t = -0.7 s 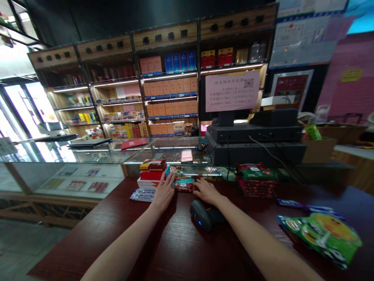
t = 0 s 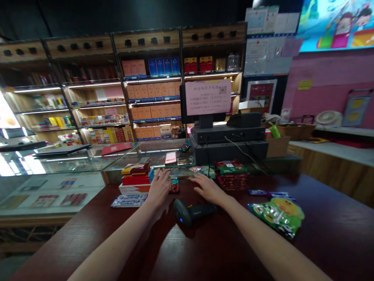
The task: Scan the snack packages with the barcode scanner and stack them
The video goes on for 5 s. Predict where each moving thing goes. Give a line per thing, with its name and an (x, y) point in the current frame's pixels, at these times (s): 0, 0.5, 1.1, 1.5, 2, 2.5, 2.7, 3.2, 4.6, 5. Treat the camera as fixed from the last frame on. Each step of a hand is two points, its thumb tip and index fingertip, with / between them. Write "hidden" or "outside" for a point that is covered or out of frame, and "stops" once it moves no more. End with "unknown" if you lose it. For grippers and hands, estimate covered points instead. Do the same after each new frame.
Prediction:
green and red snack package: (230, 166) (230, 166) (231, 166) (231, 166) (233, 167) (221, 166) (210, 167) (189, 175) (184, 181) (184, 183)
left hand: (170, 185)/(171, 183) (199, 176)/(201, 171) (214, 171)/(220, 163) (215, 171)/(220, 166) (218, 174)/(223, 166) (206, 175)/(211, 165) (195, 177)/(200, 167) (175, 187)/(181, 176) (175, 187)/(174, 174) (177, 194)/(178, 174)
right hand: (196, 189)/(191, 180) (225, 173)/(219, 165) (241, 166)/(239, 164) (240, 168)/(237, 165) (243, 174)/(237, 165) (235, 175)/(227, 163) (224, 176)/(217, 164) (202, 184)/(198, 172) (194, 179)/(193, 178) (193, 178)/(192, 177)

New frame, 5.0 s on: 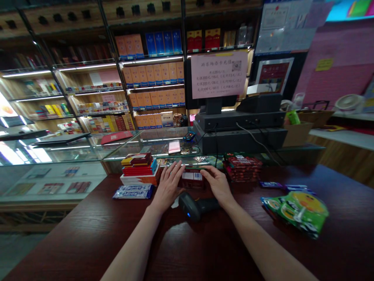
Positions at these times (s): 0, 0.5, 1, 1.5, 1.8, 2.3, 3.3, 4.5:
green and red snack package: (192, 176) (189, 178) (179, 175) (171, 173) (171, 173) (170, 174) (171, 173) (189, 181)
black barcode scanner: (195, 207) (195, 207) (195, 207) (195, 204) (196, 195) (198, 186) (199, 206) (200, 209)
left hand: (182, 186)/(184, 166) (181, 186)/(182, 167) (173, 183)/(171, 165) (165, 181)/(162, 163) (165, 182)/(163, 164) (163, 182)/(163, 165) (165, 182)/(162, 164) (181, 187)/(184, 171)
right hand: (201, 170)/(199, 169) (201, 172)/(198, 168) (203, 203)/(197, 179) (207, 213)/(192, 191) (205, 204)/(193, 180) (206, 198)/(198, 173) (214, 218)/(196, 188) (199, 185)/(199, 179)

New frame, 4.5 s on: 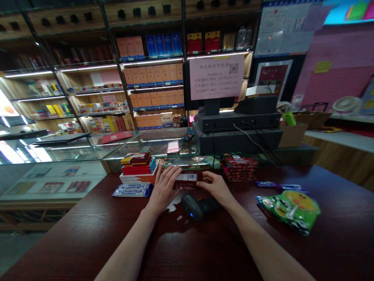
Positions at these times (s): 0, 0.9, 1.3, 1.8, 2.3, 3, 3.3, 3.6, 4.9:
green and red snack package: (186, 180) (186, 174) (189, 174) (188, 177) (186, 179) (177, 175) (171, 174) (165, 172) (172, 174)
left hand: (179, 185)/(181, 169) (180, 183)/(176, 173) (177, 177)/(173, 167) (182, 190)/(173, 165) (182, 195)/(173, 164) (177, 186)/(166, 160) (170, 185)/(165, 159) (162, 182)/(165, 158) (167, 179)/(171, 162)
right hand: (196, 183)/(196, 178) (197, 178)/(199, 174) (202, 179)/(201, 174) (206, 178)/(202, 173) (204, 180)/(196, 177) (203, 180)/(191, 170) (196, 183)/(184, 170) (187, 184)/(178, 169) (186, 185)/(177, 172)

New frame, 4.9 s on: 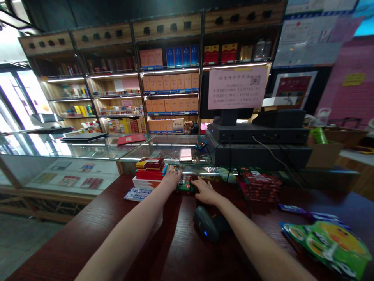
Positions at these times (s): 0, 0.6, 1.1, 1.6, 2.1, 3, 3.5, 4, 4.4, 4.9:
green and red snack package: (259, 176) (259, 176) (259, 176) (259, 176) (259, 176) (260, 177) (262, 181) (239, 176) (211, 176) (204, 184)
left hand: (178, 188)/(183, 170) (176, 190)/(184, 171) (174, 188)/(185, 169) (200, 181)/(204, 178) (237, 185)/(239, 173) (257, 187)/(246, 170) (254, 194)/(249, 173) (224, 191)/(227, 169) (195, 186)/(199, 168) (192, 193)/(193, 176)
right hand: (199, 197)/(189, 182) (199, 198)/(189, 182) (205, 196)/(194, 180) (229, 195)/(214, 179) (271, 190)/(255, 173) (272, 181)/(265, 174) (277, 192)/(265, 182) (255, 192)/(246, 174) (227, 195)/(219, 175) (220, 198)/(213, 182)

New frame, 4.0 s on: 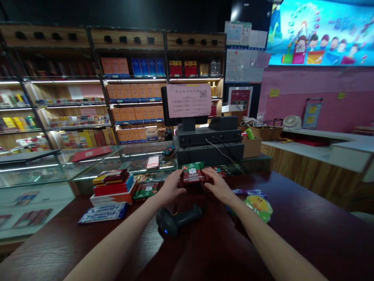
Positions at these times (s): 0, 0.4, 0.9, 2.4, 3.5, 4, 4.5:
green and red snack package: (193, 173) (170, 178) (165, 186) (163, 191) (154, 187) (147, 185) (145, 186)
black barcode scanner: (175, 220) (175, 220) (175, 220) (175, 220) (175, 220) (176, 222) (174, 210)
left hand: (184, 189)/(186, 169) (158, 191)/(161, 172) (155, 198)/(154, 182) (153, 200)/(155, 180) (148, 200)/(148, 182) (143, 200)/(141, 181) (143, 200)/(139, 181)
right hand: (207, 184)/(200, 171) (185, 192)/(178, 176) (180, 196)/(174, 183) (174, 186)/(179, 193) (176, 191)/(176, 184) (185, 232)/(172, 208) (179, 220)/(172, 205)

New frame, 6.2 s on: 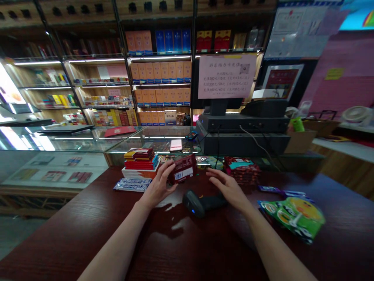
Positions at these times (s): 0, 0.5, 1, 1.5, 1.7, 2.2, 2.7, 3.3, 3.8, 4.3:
green and red snack package: (183, 169) (194, 175) (193, 171) (192, 172) (193, 170) (189, 169) (186, 169) (174, 167) (171, 168) (173, 170)
left hand: (176, 182)/(175, 165) (184, 188)/(185, 171) (181, 183)/(172, 160) (181, 181)/(174, 162) (182, 178)/(175, 164) (175, 172)/(170, 162) (173, 180)/(165, 155) (164, 177)/(160, 151) (161, 176)/(163, 156) (161, 177)/(168, 160)
right hand: (210, 178)/(206, 170) (206, 173)/(205, 170) (206, 173)/(206, 173) (205, 173)/(205, 173) (207, 172)/(207, 172) (208, 175)/(203, 172) (205, 172)/(199, 169) (193, 170)/(184, 165) (187, 174)/(177, 165) (186, 175)/(177, 167)

